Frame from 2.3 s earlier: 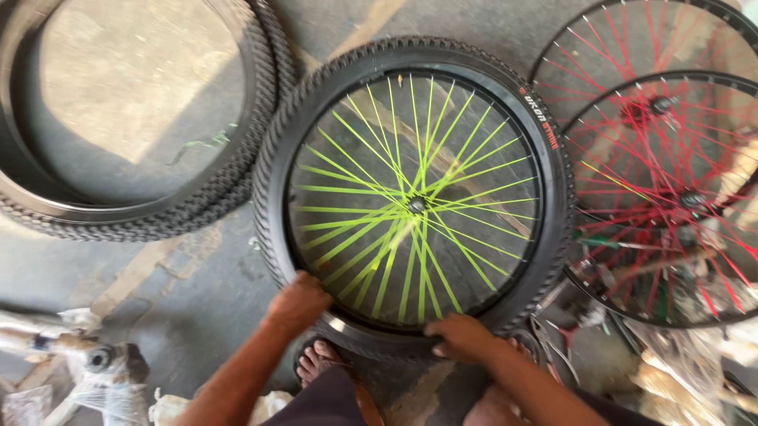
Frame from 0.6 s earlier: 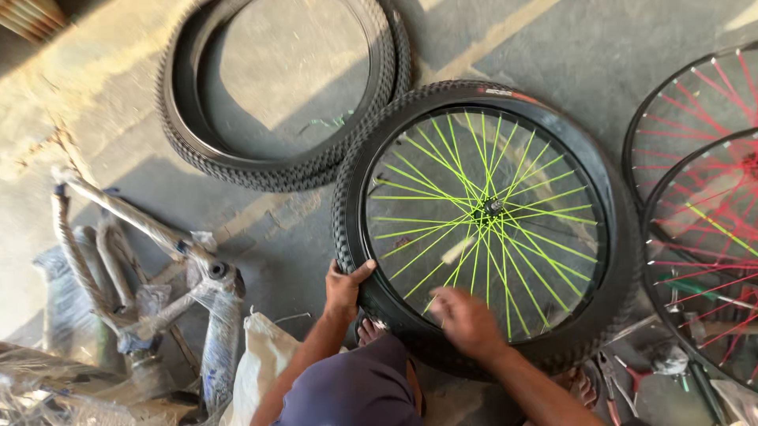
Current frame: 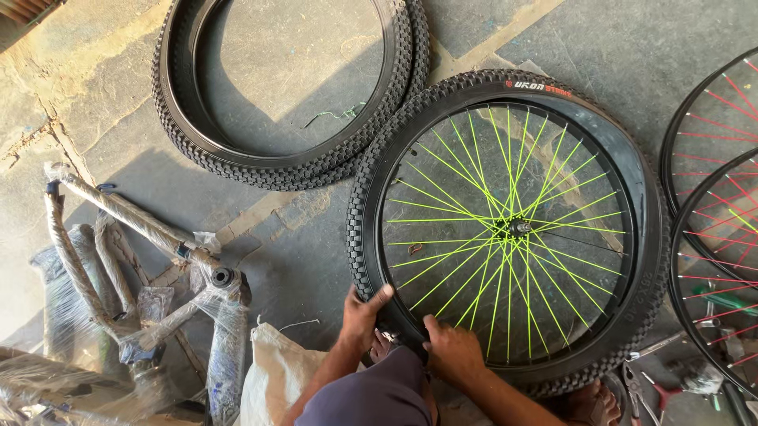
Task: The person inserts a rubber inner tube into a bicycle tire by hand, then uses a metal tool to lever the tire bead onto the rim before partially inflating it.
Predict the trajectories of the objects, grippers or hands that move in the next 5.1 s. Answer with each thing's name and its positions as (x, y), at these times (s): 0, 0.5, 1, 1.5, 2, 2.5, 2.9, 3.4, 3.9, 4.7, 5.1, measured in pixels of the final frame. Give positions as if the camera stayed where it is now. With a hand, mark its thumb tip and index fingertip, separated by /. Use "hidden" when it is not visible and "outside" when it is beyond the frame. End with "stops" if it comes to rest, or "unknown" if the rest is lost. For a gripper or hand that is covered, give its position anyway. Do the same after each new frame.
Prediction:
green-spoked bicycle wheel with black tire: (513, 227) (509, 224) (510, 218) (502, 217) (494, 214) (506, 224) (501, 227) (499, 212) (501, 213) (503, 207) (503, 215)
left hand: (389, 286)/(374, 275) (376, 232)/(362, 222) (361, 255)/(362, 257) (358, 261)/(364, 266) (350, 238)/(354, 244) (358, 214)/(357, 221) (377, 299)/(374, 296) (361, 253)/(347, 247) (379, 280)/(380, 271) (390, 292)/(384, 279) (385, 286)/(369, 273)
right hand: (425, 348)/(431, 328) (433, 354)/(438, 332) (412, 329)/(418, 302) (419, 334)/(421, 319) (412, 327)/(423, 310) (408, 337)/(420, 320) (429, 350)/(434, 339) (408, 309)/(418, 292) (398, 325)/(402, 317) (409, 327)/(420, 318) (420, 316)/(427, 302)

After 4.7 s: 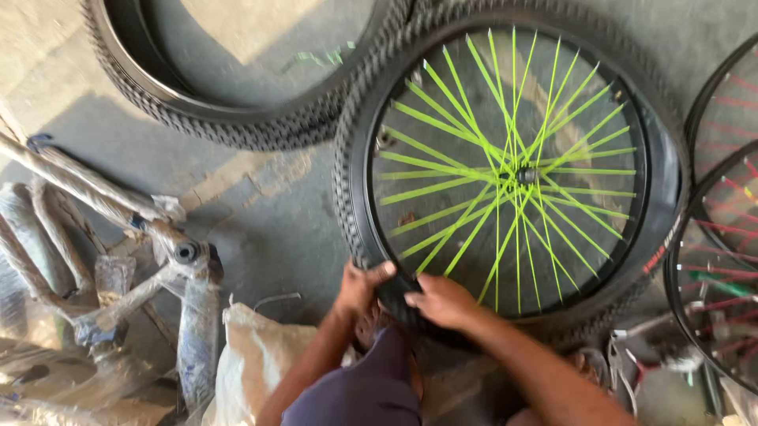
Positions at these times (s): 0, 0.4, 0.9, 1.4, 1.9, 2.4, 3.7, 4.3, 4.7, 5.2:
green-spoked bicycle wheel with black tire: (521, 176) (522, 186) (520, 183) (530, 184) (521, 190) (520, 190) (523, 193) (521, 191) (523, 180) (527, 190)
left hand: (390, 267)/(383, 251) (385, 260)/(367, 244) (370, 239)/(365, 226) (385, 251)/(374, 234) (398, 273)/(377, 261) (374, 244)/(356, 226) (391, 265)/(355, 248) (383, 260)/(369, 234) (392, 258)/(377, 244) (380, 245)/(368, 227)
right hand: (408, 300)/(419, 290) (422, 293)/(429, 277) (396, 283)/(406, 261) (395, 280)/(403, 251) (409, 295)/(411, 271) (401, 282)/(408, 254) (411, 306)/(411, 292) (393, 290)/(405, 282) (409, 280)/(413, 276) (403, 277)/(412, 257)

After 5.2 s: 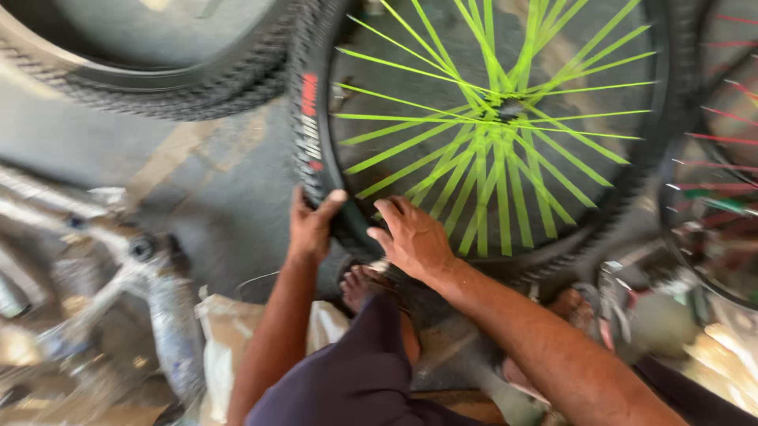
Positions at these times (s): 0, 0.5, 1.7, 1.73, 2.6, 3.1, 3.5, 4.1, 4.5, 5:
green-spoked bicycle wheel with black tire: (505, 111) (517, 112) (528, 102) (528, 103) (498, 127) (494, 134) (499, 137) (497, 139) (475, 131) (490, 144)
thin metal tire lever: hidden hidden (461, 356) (462, 356) (395, 225) (381, 216) (386, 235) (352, 276) (406, 264) (392, 250)
left hand: (344, 197)/(328, 178) (358, 182)/(340, 160) (357, 199)/(341, 176) (357, 199)/(341, 176) (345, 182)/(314, 169) (339, 189)/(322, 174) (342, 192)/(328, 177) (330, 188)/(330, 177) (340, 208)/(303, 168) (357, 247)/(357, 211)
right hand: (374, 230)/(382, 207) (636, 255)/(642, 251) (482, 372)/(478, 360) (475, 368)/(474, 358) (404, 243)/(399, 236) (396, 223)/(389, 222) (391, 238)/(390, 242) (341, 269)/(336, 275) (408, 287)/(414, 275) (399, 250)/(415, 259)

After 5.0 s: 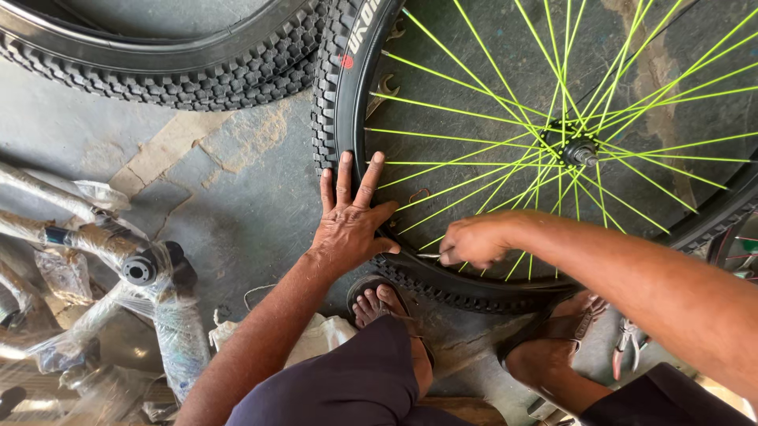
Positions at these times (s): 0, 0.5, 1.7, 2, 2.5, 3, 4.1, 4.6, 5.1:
green-spoked bicycle wheel with black tire: (576, 150) (579, 153) (590, 150) (592, 150) (590, 141) (584, 136) (609, 129) (606, 119) (616, 121)
thin metal tire lever: (432, 256) (418, 281) (471, 272) (461, 276) (444, 293) (462, 347) (482, 258) (454, 279) (493, 317)
left hand: (396, 254)/(396, 211) (398, 256)/(398, 214) (400, 259)/(394, 220) (400, 258)/(396, 218) (406, 253)/(398, 214) (410, 258)/(403, 209) (418, 248)/(425, 163) (417, 244)/(423, 159) (445, 266)/(448, 193)
right hand: (442, 259)/(457, 267) (409, 291)/(406, 299) (489, 280)/(492, 279) (473, 280)/(483, 276) (434, 307)/(434, 308) (476, 341)/(479, 336) (499, 264)/(484, 258) (443, 298)/(449, 292) (514, 336)/(514, 327)

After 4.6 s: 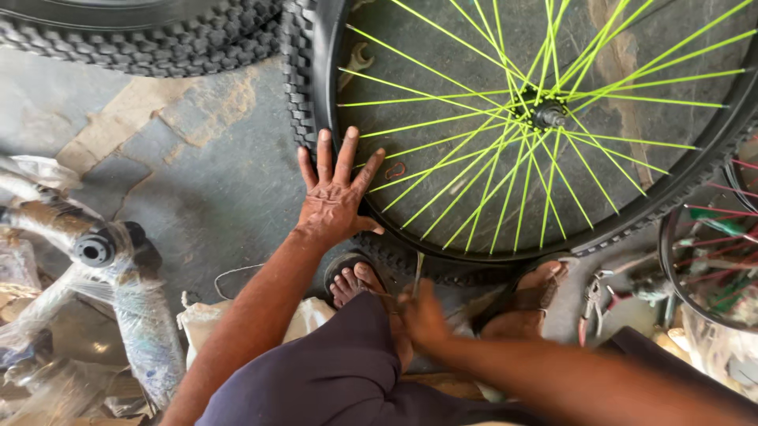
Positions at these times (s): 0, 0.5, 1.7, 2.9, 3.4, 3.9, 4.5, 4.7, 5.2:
green-spoked bicycle wheel with black tire: (546, 112) (552, 112) (557, 70) hidden hidden hidden hidden hidden hidden
thin metal tire lever: (418, 275) (454, 309) hidden hidden hidden hidden hidden hidden hidden
left hand: (378, 237)/(381, 152) (403, 256)/(403, 184) (375, 203)/(323, 191) unknown
right hand: (407, 294)/(413, 288) (474, 326)/(475, 318) (459, 305)/(459, 292) (485, 353)/(572, 297) outside outside outside outside outside

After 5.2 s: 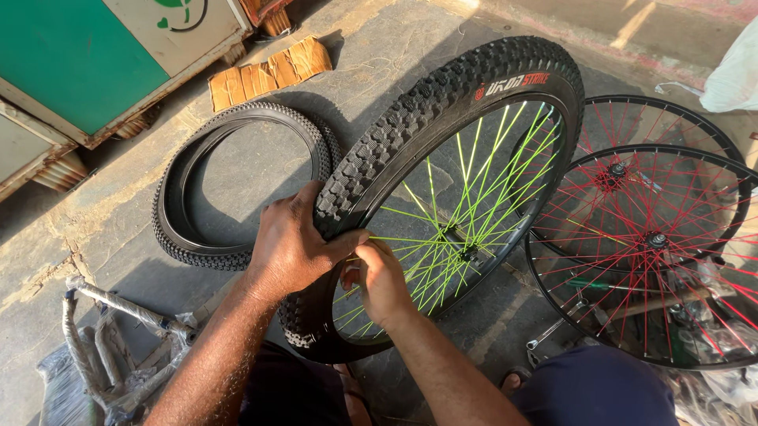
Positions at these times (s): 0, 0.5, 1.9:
green-spoked bicycle wheel with black tire: (444, 213) (447, 214) (441, 229)
left hand: (363, 237)/(327, 185) (366, 241)/(328, 179) (371, 203)/(351, 182)

